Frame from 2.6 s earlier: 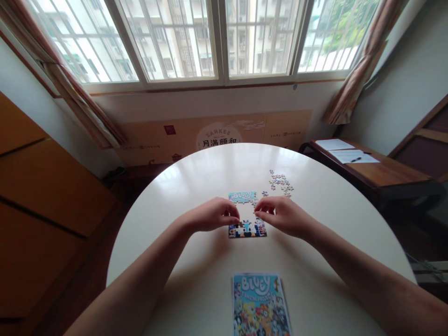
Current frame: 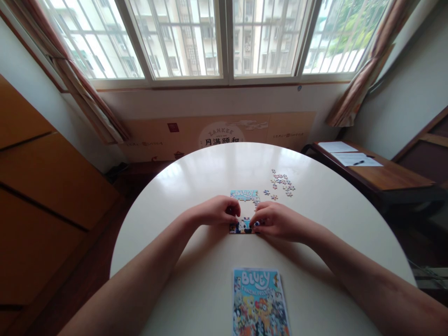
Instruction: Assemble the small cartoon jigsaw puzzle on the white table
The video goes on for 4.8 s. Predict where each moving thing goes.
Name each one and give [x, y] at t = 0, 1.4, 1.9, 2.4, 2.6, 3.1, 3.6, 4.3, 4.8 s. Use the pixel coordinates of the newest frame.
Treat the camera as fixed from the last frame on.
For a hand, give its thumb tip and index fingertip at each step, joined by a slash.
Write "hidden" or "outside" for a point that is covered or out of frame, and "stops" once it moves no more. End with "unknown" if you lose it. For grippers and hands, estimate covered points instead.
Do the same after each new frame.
small blue and white jigsaw piece: [267, 192] [267, 192] [267, 192] [267, 192] [267, 192] [267, 194] [268, 200] [265, 205] [266, 208]
left hand: [236, 222]/[237, 219] [237, 220]/[243, 224] [240, 224]/[243, 222] [248, 215]/[250, 207] [249, 216]/[251, 194] [252, 218]/[251, 194] [239, 191]/[238, 180] [239, 190]/[239, 182] [240, 194]/[242, 184]
right hand: [256, 230]/[251, 231] [255, 230]/[249, 229] [254, 230]/[249, 231] [276, 189]/[268, 185] [273, 193]/[266, 187] [268, 196]/[265, 191] [269, 203]/[266, 202] [268, 209]/[264, 206] [264, 211]/[266, 211]

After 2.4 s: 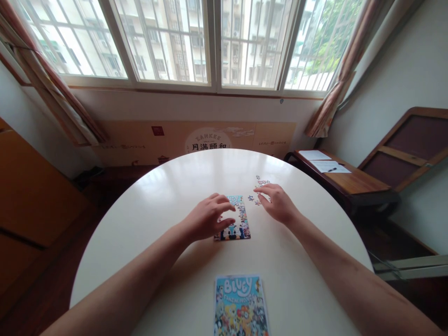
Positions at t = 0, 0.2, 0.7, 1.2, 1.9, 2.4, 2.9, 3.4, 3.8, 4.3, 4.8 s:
small blue and white jigsaw piece: [251, 198] [251, 198] [252, 201] [252, 207] [250, 212] [249, 215] [238, 207] [237, 208] [235, 209] [235, 214] [239, 223]
left hand: [233, 222]/[235, 214] [234, 223]/[236, 200] [237, 225]/[237, 201] [225, 198]/[224, 187] [224, 197]/[225, 189] [225, 201]/[227, 191] [241, 213]/[240, 214] [237, 208]/[238, 208] [235, 207]/[235, 208] [239, 212]/[236, 214] [234, 218]/[235, 213]
right hand: [260, 196]/[253, 192] [258, 200]/[251, 194] [253, 203]/[250, 198] [253, 209]/[251, 208] [252, 215]/[249, 213] [248, 217]/[251, 218] [241, 207]/[247, 209] [238, 213]/[243, 208] [241, 211]/[240, 209] [241, 220]/[239, 220] [245, 223]/[239, 227]

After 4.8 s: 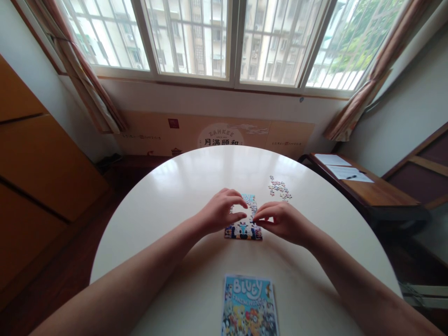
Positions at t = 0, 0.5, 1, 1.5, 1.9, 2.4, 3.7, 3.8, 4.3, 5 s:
small blue and white jigsaw piece: [253, 221] [248, 225] [247, 225] [247, 227] stops
small blue and white jigsaw piece: hidden hidden hidden hidden hidden hidden [278, 192] [278, 194] [278, 201] [280, 210]
left hand: [246, 216]/[247, 211] [242, 223]/[244, 216] [243, 223]/[244, 217] [243, 223]/[244, 217] [234, 213]/[247, 222] [228, 214]/[249, 226] [231, 206]/[250, 215] [231, 206]/[250, 214] [230, 198]/[247, 197] [235, 199]/[247, 196]
right hand: [258, 223]/[251, 225] [254, 227]/[248, 229] [254, 226]/[248, 229] [256, 226]/[248, 230] [287, 193]/[278, 195] [310, 181]/[303, 176] [283, 193]/[274, 191] [282, 194]/[274, 194] [282, 203]/[275, 197] [278, 212]/[282, 213]

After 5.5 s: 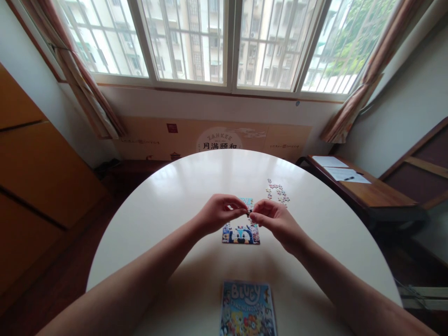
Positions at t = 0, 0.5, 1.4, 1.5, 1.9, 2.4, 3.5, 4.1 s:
small blue and white jigsaw piece: [249, 213] [234, 212] [235, 226] [235, 228] [236, 229] [235, 231] stops
left hand: [247, 213]/[247, 213] [235, 208]/[238, 209] [235, 220]/[241, 219] [234, 222]/[241, 222] [234, 222]/[240, 225] [231, 226]/[228, 222] [239, 227]/[235, 197] [239, 227]/[234, 197]
right hand: [249, 217]/[253, 216] [249, 221]/[246, 221] [249, 235]/[241, 238] [249, 236]/[241, 238] [249, 240]/[242, 241] [251, 241]/[240, 241] [259, 233]/[247, 234] [299, 184]/[294, 178]

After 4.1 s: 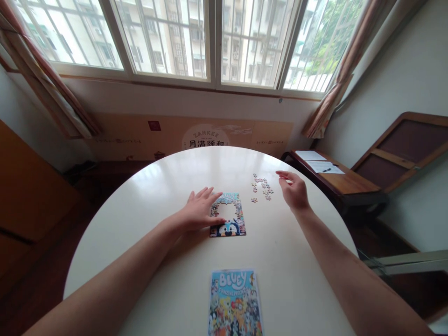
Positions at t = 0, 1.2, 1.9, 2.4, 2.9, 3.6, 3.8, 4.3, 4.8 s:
left hand: [226, 222]/[221, 194] [200, 181]/[201, 201] [202, 189]/[196, 203] [199, 193]/[191, 197] [204, 187]/[193, 197] [195, 179]/[196, 193] [199, 181]/[196, 194] [202, 183]/[196, 196] [201, 184]/[196, 197]
right hand: [281, 178]/[276, 172] [281, 188]/[276, 178] [276, 182]/[270, 177] [275, 179]/[269, 173] [277, 180]/[272, 174] [276, 178]/[271, 173] [277, 176]/[272, 172] [276, 182]/[272, 180] [273, 194]/[272, 192]

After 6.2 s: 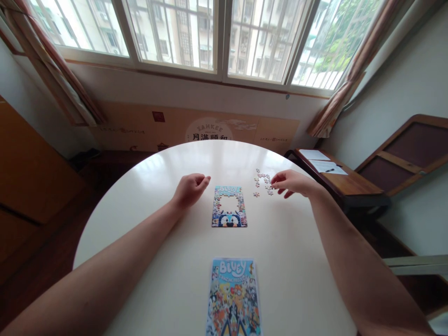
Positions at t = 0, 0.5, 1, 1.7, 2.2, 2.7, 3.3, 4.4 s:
small multicolored jigsaw piece: [271, 187] [233, 205] [229, 210] stops
left hand: [210, 178]/[201, 190] [223, 199]/[216, 200] [223, 218]/[226, 191] [224, 218]/[225, 191] [224, 218]/[225, 192] [225, 217]/[227, 191] [225, 216]/[228, 191] [234, 204]/[228, 184]
right hand: [270, 189]/[271, 187] [233, 206]/[226, 199] [232, 210]/[227, 205] [232, 208]/[227, 208] [232, 208]/[226, 206] [232, 208]/[228, 207] [232, 210]/[228, 206] [296, 174]/[295, 167]

